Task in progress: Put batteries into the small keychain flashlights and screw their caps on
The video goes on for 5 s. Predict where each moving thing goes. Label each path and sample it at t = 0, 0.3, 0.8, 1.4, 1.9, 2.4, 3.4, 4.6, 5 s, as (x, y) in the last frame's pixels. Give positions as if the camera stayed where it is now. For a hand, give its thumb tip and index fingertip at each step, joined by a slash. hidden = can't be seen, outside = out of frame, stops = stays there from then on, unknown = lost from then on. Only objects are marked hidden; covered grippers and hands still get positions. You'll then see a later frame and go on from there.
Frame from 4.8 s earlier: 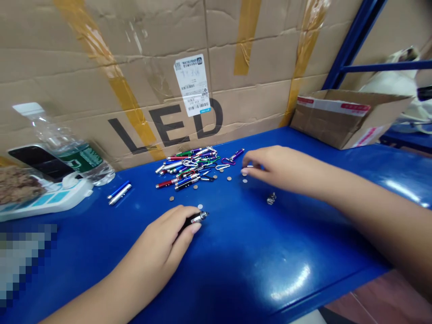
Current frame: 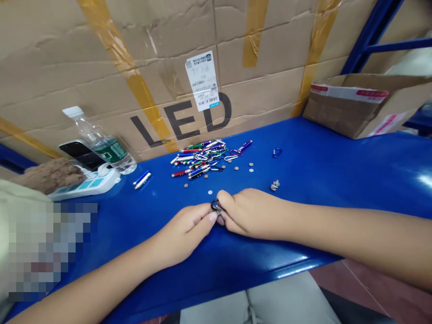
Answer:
black keychain flashlight: hidden hidden (199, 189) (188, 155) (170, 169) stops
black carabiner clip: (215, 205) (216, 204) (218, 187) hidden hidden hidden hidden hidden hidden
silver keychain flashlight: (143, 181) (143, 181) (143, 181) hidden hidden (156, 182) (202, 193) (194, 189) (205, 193)
silver carabiner clip: (231, 157) (231, 157) (231, 157) (231, 157) (241, 155) (246, 155) (259, 154) stops
left hand: (218, 213)/(210, 231) (213, 208)/(215, 224) (206, 190)/(209, 186) (197, 152)/(199, 147) (162, 164)/(163, 159) (160, 181)/(160, 180) (208, 203)/(208, 199) (198, 196)/(200, 192) (204, 201)/(206, 197)
right hand: (219, 214)/(224, 207) (222, 211)/(224, 204) (229, 189)/(232, 186) (246, 156)/(242, 156) (250, 155)/(243, 156) (247, 164)/(244, 161) (221, 189)/(217, 184) (210, 195)/(208, 189) (214, 193)/(211, 190)

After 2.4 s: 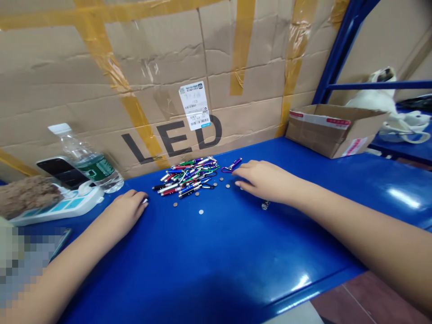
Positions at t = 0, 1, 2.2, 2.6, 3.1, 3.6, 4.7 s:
silver keychain flashlight: (144, 202) (191, 218) (181, 215) (194, 217) (193, 226) stops
silver carabiner clip: (237, 173) (249, 173) stops
left hand: (148, 200)/(148, 199) (198, 225)/(199, 221) (188, 218)/(190, 213) (194, 223)/(197, 219) (196, 229)/(199, 226) (199, 230)/(201, 227) (201, 231)/(202, 227)
right hand: (238, 183)/(235, 179) (212, 210)/(208, 205) (201, 215)/(200, 208) (205, 213)/(202, 210) (212, 217)/(210, 219) (220, 216)/(221, 216) (226, 184)/(221, 185)

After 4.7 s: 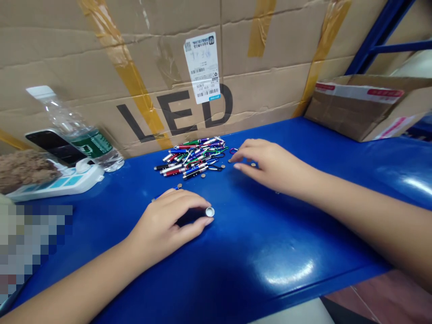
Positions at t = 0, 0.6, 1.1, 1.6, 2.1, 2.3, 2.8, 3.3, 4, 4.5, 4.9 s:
silver keychain flashlight: (209, 212) (210, 214) (206, 210) (205, 205) (201, 201) (199, 201) (203, 205) stops
silver button battery: hidden (235, 167) (209, 211) hidden hidden hidden hidden hidden hidden hidden hidden
silver button battery: (253, 165) (253, 165) (253, 165) (253, 165) (253, 165) (253, 165) (254, 165) (254, 170) (219, 207) hidden hidden
left hand: (209, 215)/(210, 210) (208, 217)/(210, 213) (207, 213)/(209, 209) (206, 210)/(206, 206) (200, 208)/(204, 206) (198, 207)/(201, 198) (200, 210)/(205, 189) (200, 208)/(206, 193) (204, 212)/(208, 194) (204, 212)/(207, 193) (201, 209)/(206, 190)
right hand: (237, 165)/(231, 166) (243, 167)/(235, 172) (217, 211)/(202, 212) (221, 195)/(209, 191) (249, 171)/(249, 168) (258, 165)/(257, 163) (257, 171)/(253, 170) (258, 174)/(254, 174) (229, 206)/(221, 204) (248, 191)/(246, 187) (280, 192)/(275, 192)

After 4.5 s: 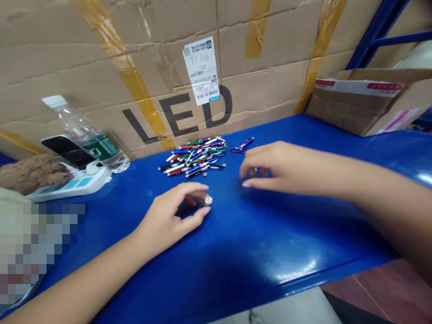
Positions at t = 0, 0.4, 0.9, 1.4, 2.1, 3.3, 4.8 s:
silver keychain flashlight: (207, 201) (205, 200) (207, 205) (203, 210) (211, 204) (199, 203) (210, 205)
silver flashlight end cap: hidden (273, 185) (229, 202) (219, 205) (215, 204) (215, 199) (215, 204)
left hand: (205, 208)/(208, 190) (203, 206)/(207, 187) (207, 210)/(211, 189) (208, 209)/(214, 200) (205, 207)/(218, 208) (207, 202)/(215, 198) (212, 208)/(218, 206)
right hand: (247, 187)/(245, 184) (279, 188)/(274, 189) (229, 206)/(236, 204) (218, 211)/(231, 205) (209, 198)/(222, 224) (214, 200)/(224, 210) (210, 196)/(225, 223)

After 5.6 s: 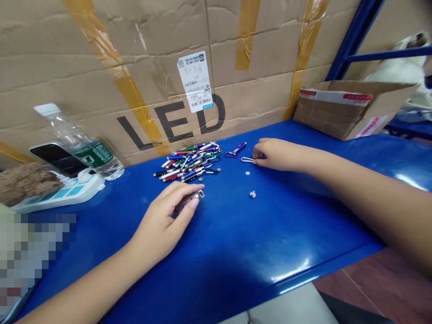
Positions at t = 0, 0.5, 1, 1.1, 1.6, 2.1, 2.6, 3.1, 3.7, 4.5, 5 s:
silver keychain flashlight: (192, 198) (191, 203) (191, 206) (192, 208) (201, 215) (203, 212) (185, 193) (201, 217) (207, 214) (209, 211) (203, 212)
silver carabiner clip: (248, 160) (230, 175) (211, 199) (211, 200) (212, 197) (212, 199) (211, 215) (213, 204) (216, 199) (216, 200) (215, 196)
silver flashlight end cap: (200, 194) (202, 197) (199, 202) (199, 203) (210, 212) (209, 208) (192, 186) (209, 211) (214, 208) (213, 207) (211, 206)
left hand: (196, 199)/(204, 188) (201, 201)/(207, 190) (206, 201)/(199, 218) (208, 202)/(200, 217) (208, 217)/(212, 222) (215, 210)/(210, 229) (194, 191)/(197, 188) (214, 214)/(217, 194) (212, 214)/(215, 185) (211, 215)/(216, 187) (208, 212)/(210, 183)
right hand: (253, 162)/(256, 163) (240, 176)/(237, 176) (216, 210)/(218, 207) (213, 208)/(217, 206) (220, 205)/(222, 199) (220, 205)/(226, 199) (219, 217)/(224, 217) (216, 212)/(221, 215) (219, 208)/(224, 214) (219, 209)/(224, 217) (218, 198)/(223, 213)

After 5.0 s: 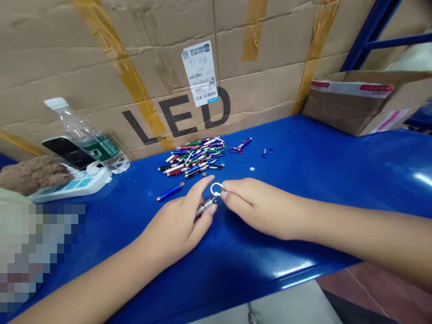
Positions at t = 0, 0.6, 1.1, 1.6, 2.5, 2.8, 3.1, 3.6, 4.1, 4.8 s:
silver keychain flashlight: (206, 206) (207, 206) (205, 201) (202, 203) (180, 166) (184, 151) hidden hidden hidden hidden
blue keychain flashlight: (169, 193) (169, 193) (169, 193) (169, 193) (169, 193) (169, 193) (169, 193) (186, 193) (197, 200) (198, 206)
silver carabiner clip: (217, 189) (216, 193) (217, 193) (217, 199) hidden hidden hidden hidden hidden hidden
silver button battery: (223, 165) (223, 165) (223, 165) (223, 165) (223, 165) (223, 165) (223, 165) (228, 169) (228, 173) (204, 204)
left hand: (210, 206)/(213, 177) (211, 206)/(215, 182) (210, 201)/(215, 181) (214, 206)/(220, 198) (186, 166)/(187, 160) (189, 152)/(192, 147) (179, 170)/(176, 171) (192, 196)/(190, 191) (201, 206)/(201, 200) (201, 209)/(207, 203)
right hand: (221, 192)/(225, 208) (221, 195)/(225, 213) (220, 198)/(226, 216) (217, 198)/(231, 207) (228, 168)/(224, 168) (241, 158)/(239, 161) (240, 164)/(234, 165) (236, 169)/(227, 174) (237, 171)/(227, 176) (211, 204)/(194, 201)

